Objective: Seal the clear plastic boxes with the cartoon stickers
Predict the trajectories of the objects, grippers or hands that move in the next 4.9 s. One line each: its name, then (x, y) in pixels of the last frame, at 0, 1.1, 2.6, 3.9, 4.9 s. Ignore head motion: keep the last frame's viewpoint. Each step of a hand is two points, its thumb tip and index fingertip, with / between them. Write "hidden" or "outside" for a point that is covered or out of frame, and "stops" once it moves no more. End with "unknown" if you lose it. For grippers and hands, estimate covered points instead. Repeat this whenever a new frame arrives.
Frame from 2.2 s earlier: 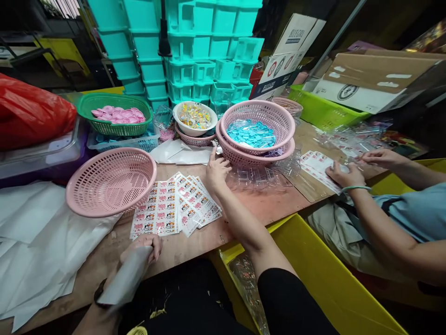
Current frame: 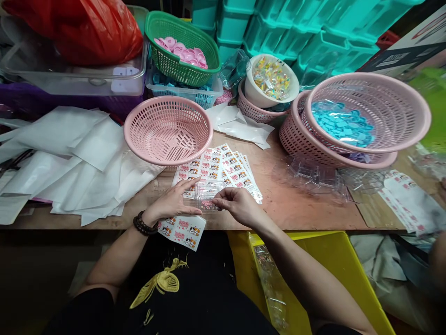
cartoon sticker sheet: (183, 230) (196, 227) (215, 229) (214, 229) (222, 234)
left hand: (202, 212)/(201, 178) (188, 223)/(184, 188) (204, 225)/(207, 222) (208, 219)/(210, 219) (207, 231)/(210, 218)
right hand: (210, 199)/(216, 205) (207, 219)/(212, 219) (211, 181)/(220, 184) (213, 183)/(223, 182) unknown

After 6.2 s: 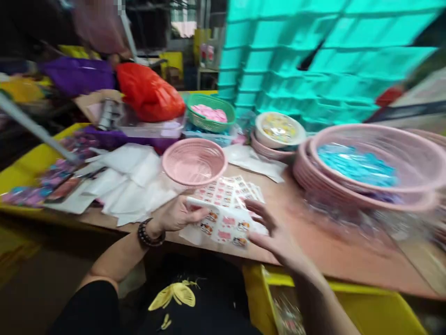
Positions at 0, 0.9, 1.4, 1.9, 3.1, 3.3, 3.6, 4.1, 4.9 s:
cartoon sticker sheet: (220, 226) (230, 249) (230, 245) (220, 248) (214, 245) (215, 243) (207, 242) (205, 244) (212, 251)
clear plastic box: hidden hidden (296, 195) (220, 216) (226, 214) (226, 213) (227, 216) (223, 211) (223, 211)
left hand: (212, 215)/(216, 214) (232, 236)/(223, 237) (225, 234)/(218, 237) (215, 236)/(210, 236) (211, 235)/(211, 237) (212, 234)/(218, 230) (202, 230)/(197, 234) (207, 235)/(201, 239) (213, 239)/(205, 241)
right hand: (236, 228)/(236, 210) (308, 204)/(327, 202) (304, 204)/(301, 200) (219, 213)/(220, 222) (245, 217)/(242, 223) (254, 213)/(256, 212) (251, 225)/(248, 220) (229, 236)/(229, 220) (252, 233)/(249, 230)

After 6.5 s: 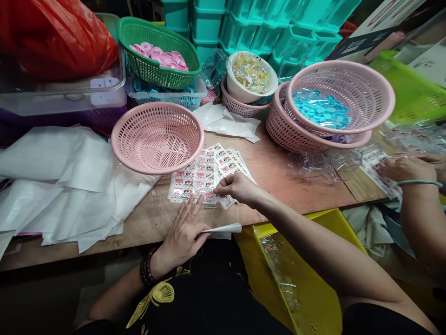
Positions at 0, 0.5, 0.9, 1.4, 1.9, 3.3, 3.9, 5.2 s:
cartoon sticker sheet: (221, 231) (221, 232) (221, 232) (205, 254) (196, 256) (220, 264) (219, 246) (218, 239)
clear plastic box: (209, 195) (213, 194) (247, 188) (220, 216) (216, 208) (216, 208) (214, 207) (213, 205)
left hand: (206, 230)/(209, 231) (207, 231)/(208, 234) (207, 231)/(206, 234) (187, 243)/(189, 248) (193, 249)/(194, 241) (216, 255)/(200, 269) (202, 250)/(198, 252) (205, 247)/(198, 250)
right hand: (208, 191)/(218, 193) (214, 177)/(210, 177) (253, 193)/(257, 193) (216, 223)/(216, 220) (234, 238)/(234, 237) (243, 282)/(225, 291) (218, 212)/(228, 215) (222, 212)/(233, 203)

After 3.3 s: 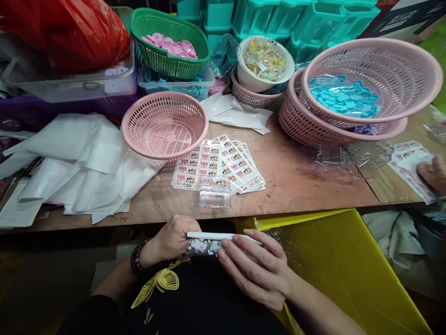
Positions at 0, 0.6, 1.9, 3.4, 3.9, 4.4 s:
cartoon sticker sheet: (213, 242) (216, 228) (216, 224) (222, 218) (192, 218) (210, 223)
left hand: (210, 233)/(195, 246) (198, 230)/(195, 232) (203, 229)/(196, 232) (208, 200)/(211, 202) (209, 207)/(202, 202) (218, 207)/(217, 205)
right hand: (233, 259)/(213, 262) (215, 194)/(226, 200) (221, 198)/(234, 191) (243, 208)/(240, 194) unknown

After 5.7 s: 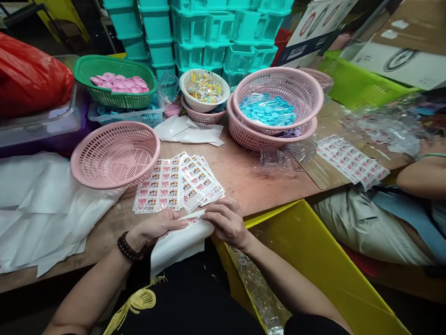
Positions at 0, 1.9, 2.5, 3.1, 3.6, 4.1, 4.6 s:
cartoon sticker sheet: (180, 241) (139, 240) (141, 262) (147, 259) stops
clear plastic box: hidden (178, 196) (164, 198) (166, 198) stops
left hand: (191, 223)/(194, 227) (172, 197)/(169, 190) (161, 218)/(155, 195) (161, 220)/(163, 204) (161, 218)/(164, 203) (161, 217)/(164, 202) (161, 222)/(165, 207)
right hand: (210, 217)/(200, 217) (217, 188)/(226, 188) (169, 199)/(180, 201) (165, 204)/(176, 206) stops

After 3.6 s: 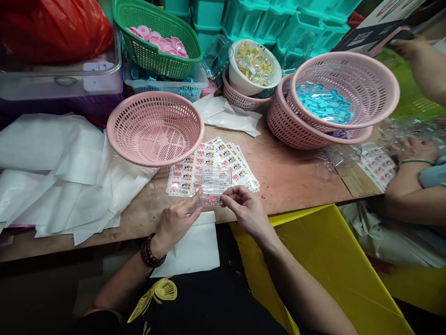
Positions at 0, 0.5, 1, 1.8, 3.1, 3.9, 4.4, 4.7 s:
cartoon sticker sheet: (190, 245) (189, 245) (193, 247) (204, 256) (16, 183) outside stops
left hand: (201, 207)/(203, 191) (201, 206)/(204, 190) (203, 212)/(209, 196) (205, 214)/(200, 189) outside (201, 181)/(199, 162) (207, 176)/(202, 165) (206, 177)/(201, 165)
right hand: (218, 194)/(224, 197) (219, 193)/(224, 197) (215, 195)/(221, 196) (210, 234)/(210, 221) (253, 184)/(253, 185) (217, 173)/(221, 180) (218, 174)/(222, 178) (220, 175)/(224, 176)

